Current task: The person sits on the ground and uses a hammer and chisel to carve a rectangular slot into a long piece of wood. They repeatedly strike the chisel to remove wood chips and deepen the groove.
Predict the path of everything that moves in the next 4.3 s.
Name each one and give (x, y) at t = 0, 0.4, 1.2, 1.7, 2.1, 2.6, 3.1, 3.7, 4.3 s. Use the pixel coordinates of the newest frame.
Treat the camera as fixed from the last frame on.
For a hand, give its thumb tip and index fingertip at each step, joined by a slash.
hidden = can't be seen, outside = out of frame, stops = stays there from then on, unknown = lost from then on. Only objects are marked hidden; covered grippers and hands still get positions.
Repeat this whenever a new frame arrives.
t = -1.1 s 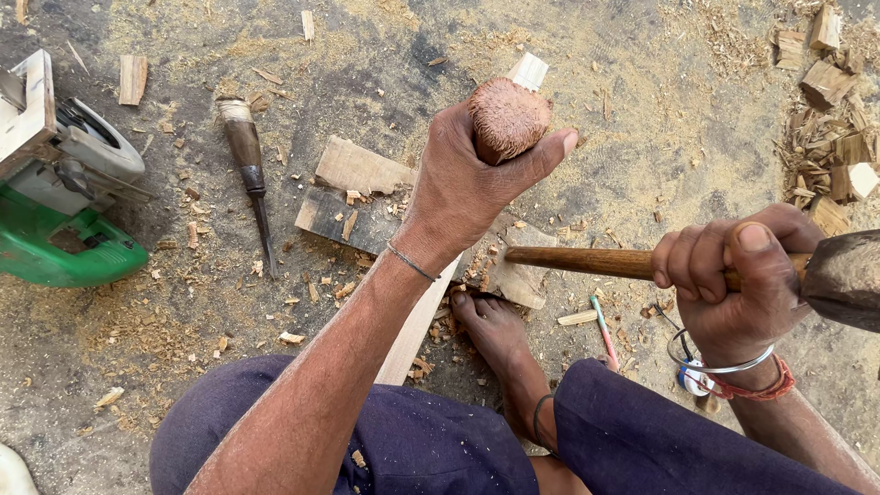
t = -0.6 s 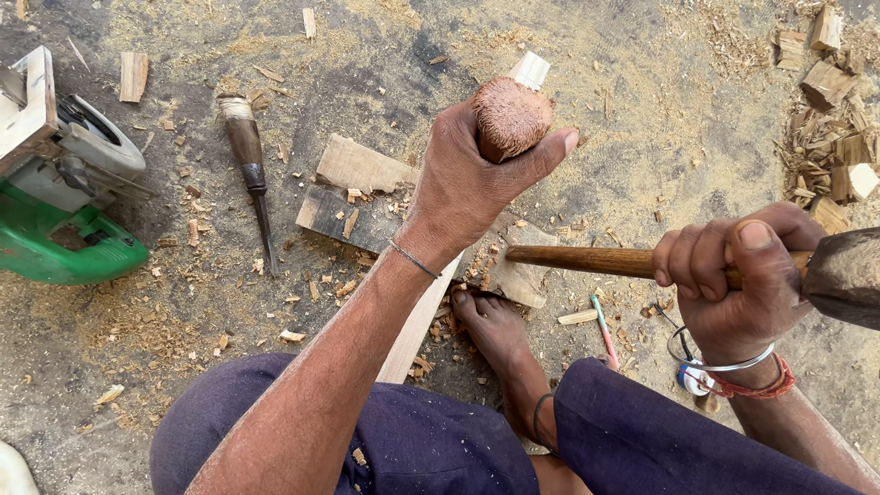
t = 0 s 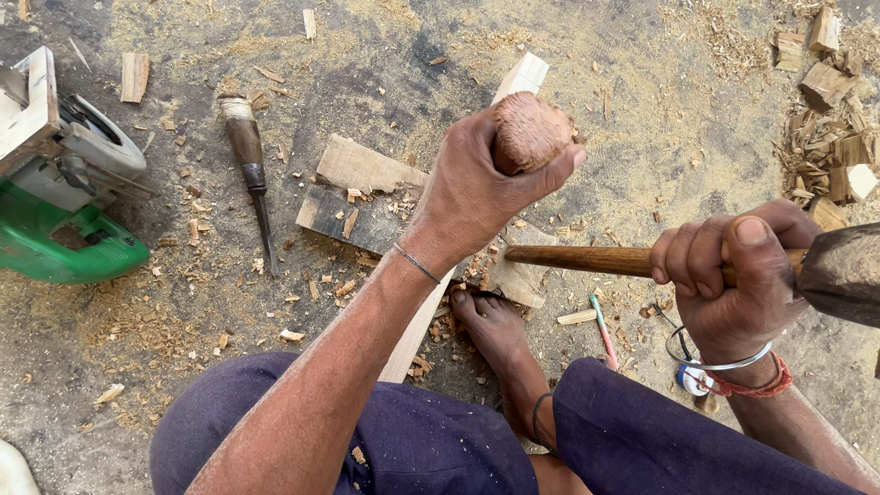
chisel with mushroomed wooden handle: (528, 136) (520, 145) (521, 165) (540, 163) (527, 187) (517, 122) (526, 148) (514, 136) (553, 167)
adze-style hammer with wooden handle: (777, 268) (758, 248) (692, 188) (715, 167) (680, 208) (754, 184) (737, 154) (725, 139) (691, 161)
left hand: (577, 159)/(552, 146) (571, 165)/(538, 146) (569, 196)/(560, 151) (581, 193)/(563, 169) (562, 204)/(544, 185) (564, 145)/(546, 117) (571, 177)/(554, 147) (560, 160)/(544, 136) (587, 207)/(578, 168)
right hand: (748, 221)/(729, 258) (683, 219)/(675, 254) (620, 221)/(627, 192) (645, 163)/(635, 184) (640, 226)/(630, 198) (755, 198)/(712, 212) (690, 164)/(676, 193) (698, 166)/(713, 230) (653, 202)/(653, 193)

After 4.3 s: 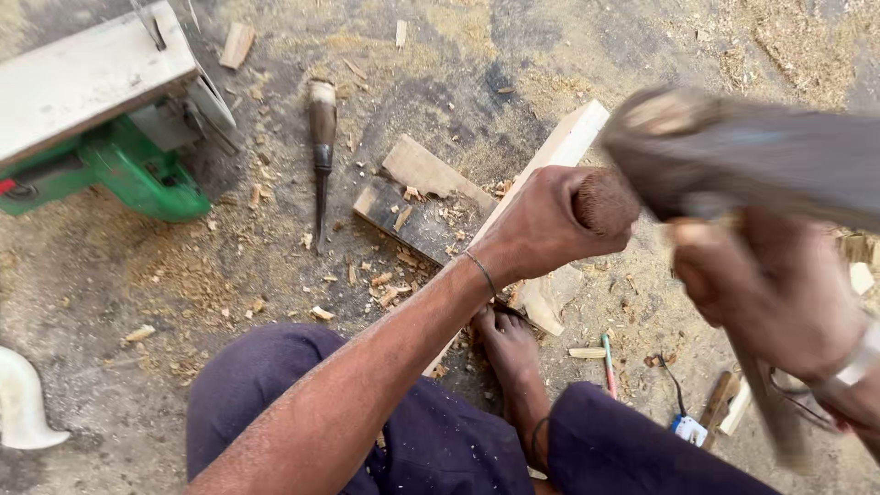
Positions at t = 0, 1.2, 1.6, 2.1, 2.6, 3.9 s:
chisel with mushroomed wooden handle: (602, 203) (588, 160) (585, 161) (586, 205) (581, 207) (633, 212)
adze-style hammer with wooden handle: (736, 220) (771, 260) (759, 266) (725, 229) (787, 229) (818, 364)
left hand: (629, 245)/(625, 209) (631, 191)/(608, 172) (630, 189)/(607, 180) (629, 230)/(624, 202) (610, 232)/(598, 209) (644, 256)/(645, 208)
right hand: (696, 249)/(693, 242) (742, 276)/(702, 283) (724, 280)/(702, 300) (725, 245)/(729, 299) (739, 257)/(711, 304) (763, 324)/(730, 340)

